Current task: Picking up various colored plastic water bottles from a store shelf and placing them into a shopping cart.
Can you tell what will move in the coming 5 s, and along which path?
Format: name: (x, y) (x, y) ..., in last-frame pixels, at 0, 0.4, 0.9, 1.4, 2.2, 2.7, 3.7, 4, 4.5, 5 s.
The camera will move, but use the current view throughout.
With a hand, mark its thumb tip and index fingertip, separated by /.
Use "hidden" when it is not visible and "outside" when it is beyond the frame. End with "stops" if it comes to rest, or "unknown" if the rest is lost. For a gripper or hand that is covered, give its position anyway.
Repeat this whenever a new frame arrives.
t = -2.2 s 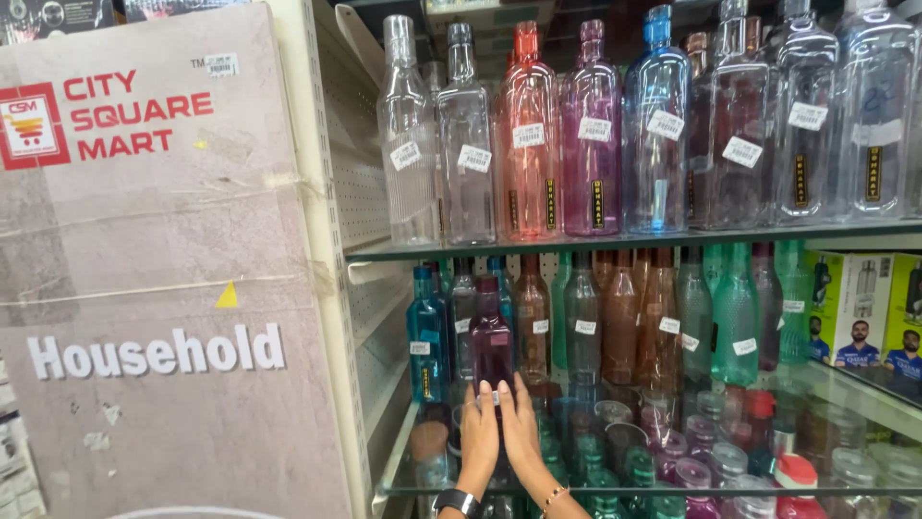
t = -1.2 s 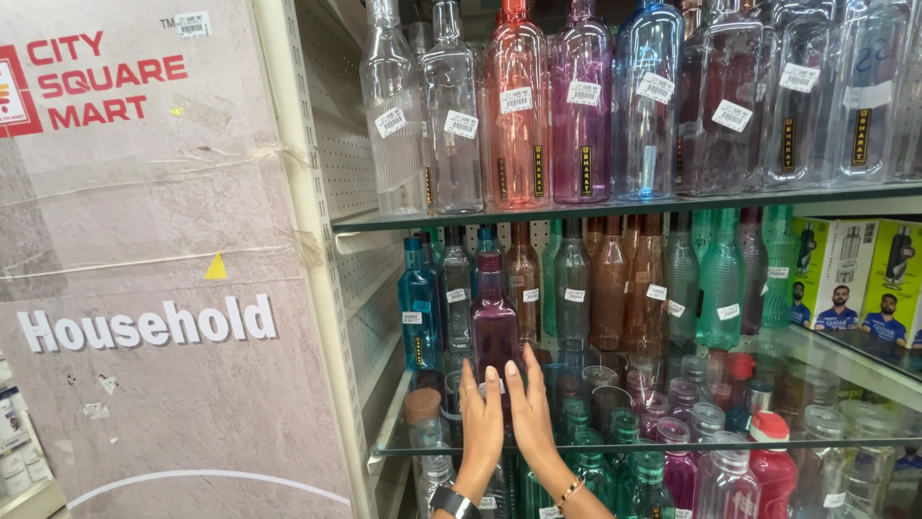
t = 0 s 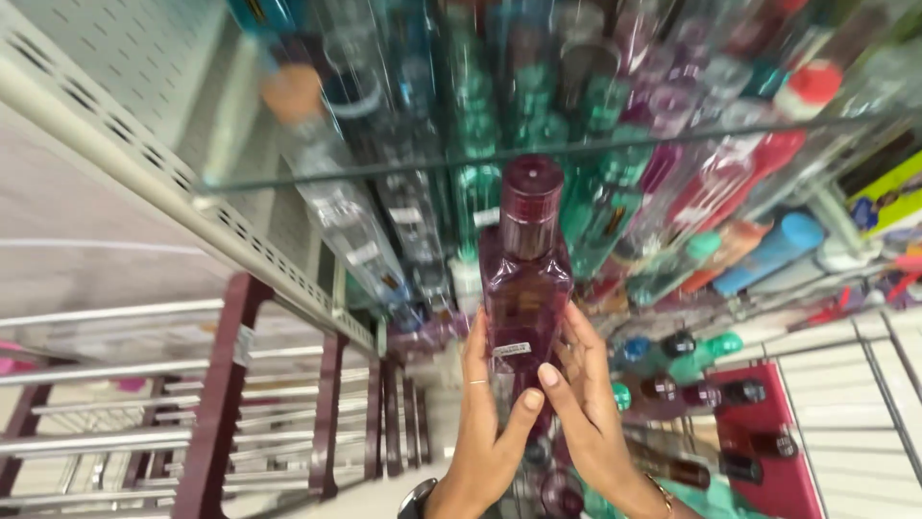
purple square plastic bottle: (526, 296) (533, 360) (551, 397) (575, 423) (573, 448) (567, 438) hidden hidden hidden hidden
left hand: (537, 388)/(481, 313) (548, 422)/(502, 372) (562, 445)/(522, 399) (578, 476)/(529, 418) (577, 499)/(536, 442) (567, 473)/(534, 437) (552, 256)/(450, 171) (520, 125)/(418, 42) outside outside
right hand: (546, 369)/(566, 303) (551, 417)/(563, 372) (564, 450)/(577, 406) (589, 495)/(600, 431) (589, 500)/(598, 458) (581, 487)/(596, 453) (548, 231)/(605, 165) (522, 108)/(582, 32) outside outside

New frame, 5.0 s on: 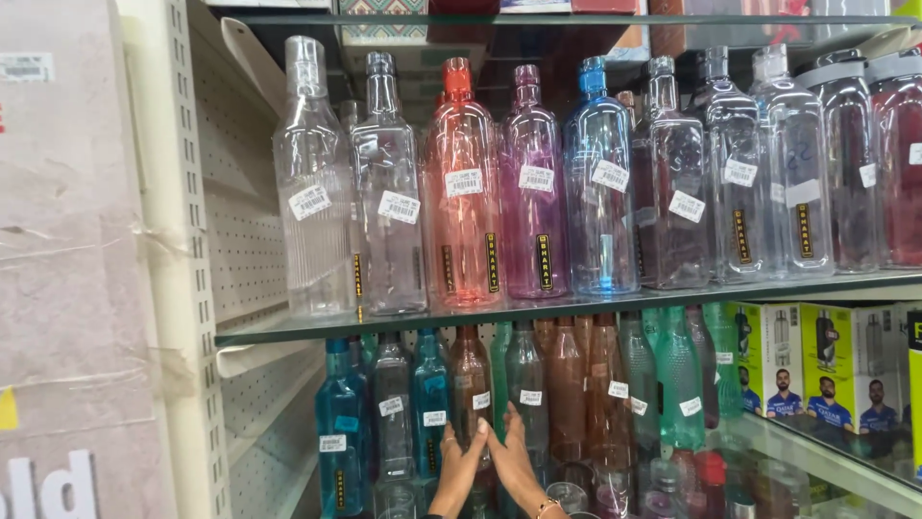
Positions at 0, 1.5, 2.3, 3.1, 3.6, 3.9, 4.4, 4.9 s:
brown translucent plastic bottle: (470, 392) (478, 411) (493, 418) (601, 494) outside outside outside outside
left hand: (482, 425)/(446, 425) (486, 473)/(450, 465) (490, 480)/(454, 469) outside outside outside outside outside
right hand: (487, 422)/(513, 405) (495, 462)/(510, 439) (510, 472)/(530, 445) outside outside outside outside outside

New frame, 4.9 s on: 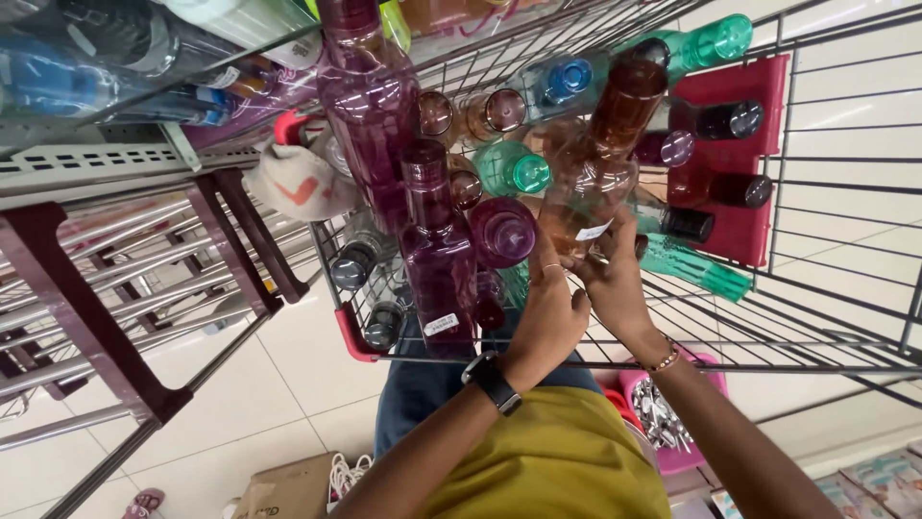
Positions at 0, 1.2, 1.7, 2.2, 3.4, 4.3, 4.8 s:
brown translucent plastic bottle: (592, 185) (580, 184) (593, 207) stops
left hand: (579, 294)/(530, 223) (574, 306)/(538, 246) (568, 339)/(522, 255) (544, 366)/(341, 244) unknown
right hand: (569, 261)/(603, 200) (569, 262)/(618, 217) (584, 268)/(662, 209) (596, 320)/outside unknown

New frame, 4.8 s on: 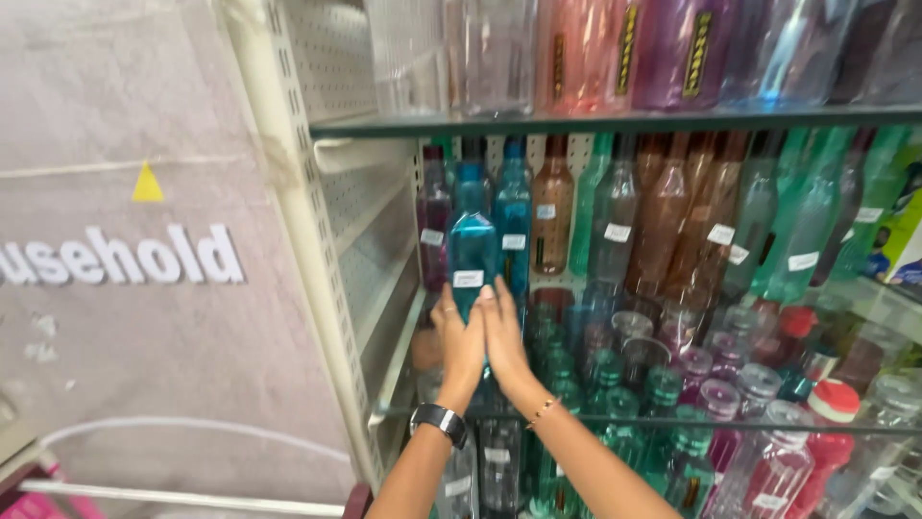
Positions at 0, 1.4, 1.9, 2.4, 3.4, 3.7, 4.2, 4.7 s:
blue square plastic bottle: (473, 252) (599, 350) outside outside outside outside hidden hidden
left hand: (476, 302)/(443, 286) (614, 470)/(549, 396) outside outside outside outside outside/(643, 487) (646, 342)/(573, 264)
right hand: (487, 294)/(495, 278) (636, 449)/(633, 391) outside outside outside outside outside/(816, 507) (664, 328)/(711, 258)

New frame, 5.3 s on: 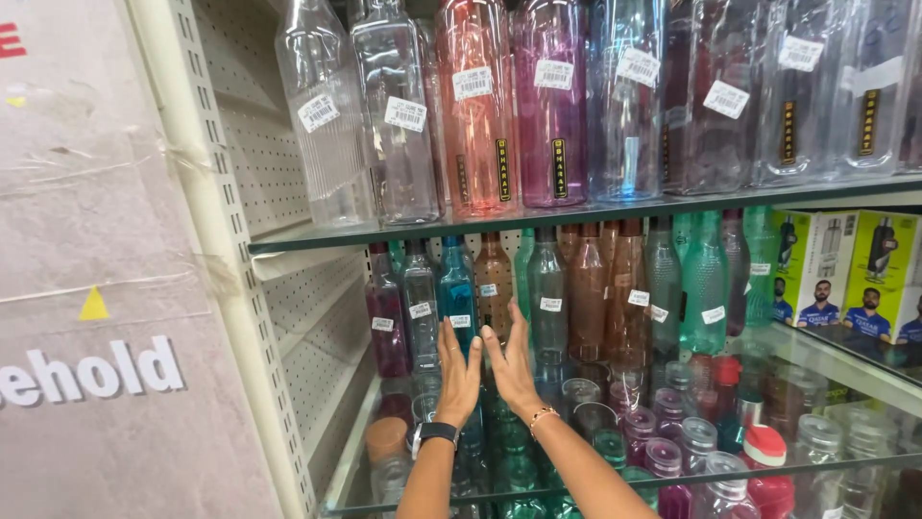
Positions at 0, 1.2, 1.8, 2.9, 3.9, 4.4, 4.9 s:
blue square plastic bottle: (457, 300) (469, 306) (504, 363) (611, 460) outside outside outside
left hand: (479, 339)/(444, 319) (468, 336)/(450, 337) (491, 405)/(475, 394) outside outside outside outside
right hand: (485, 331)/(515, 302) (483, 327)/(492, 325) (534, 390)/(528, 374) outside/(660, 503) outside outside outside

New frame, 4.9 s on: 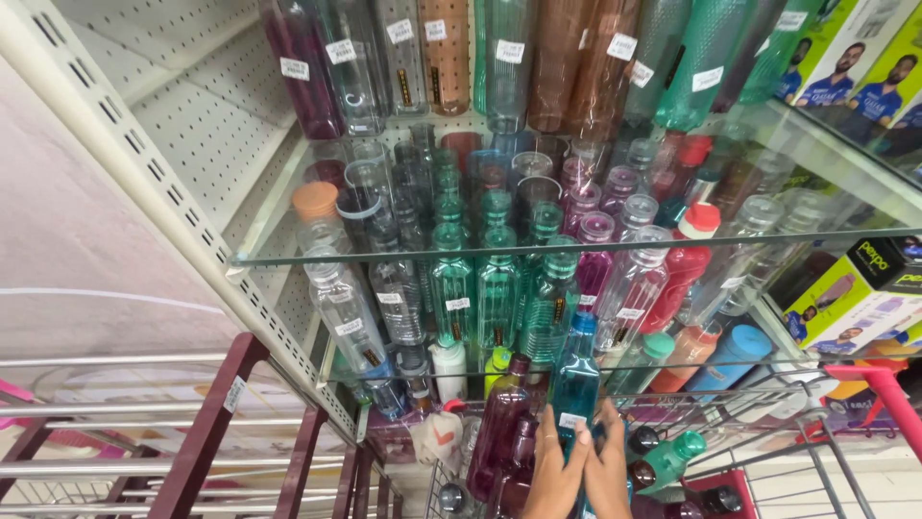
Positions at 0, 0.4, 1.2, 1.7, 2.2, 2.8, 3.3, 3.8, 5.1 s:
blue square plastic bottle: (575, 389) (555, 394) stops
grey bottle with black cap: (507, 50) (507, 50) (507, 50) (507, 50) (507, 50) outside outside (459, 39) (473, 175)
left hand: (586, 435)/(546, 407) (596, 246)/(524, 181) (486, 34)/(442, 28) (490, 44)/(450, 43) (491, 68)/(459, 70) (503, 68)/(481, 77) (498, 84)/(479, 90) (494, 123)/(473, 125) (527, 252)/(479, 199)
right hand: (581, 424)/(604, 400) (602, 226)/(653, 178) (534, 30)/(578, 12) (537, 44)/(576, 34) (524, 59)/(552, 55) (515, 61)/(542, 59) (514, 75)/(535, 70) (514, 118)/(533, 106) (550, 243)/(577, 192)

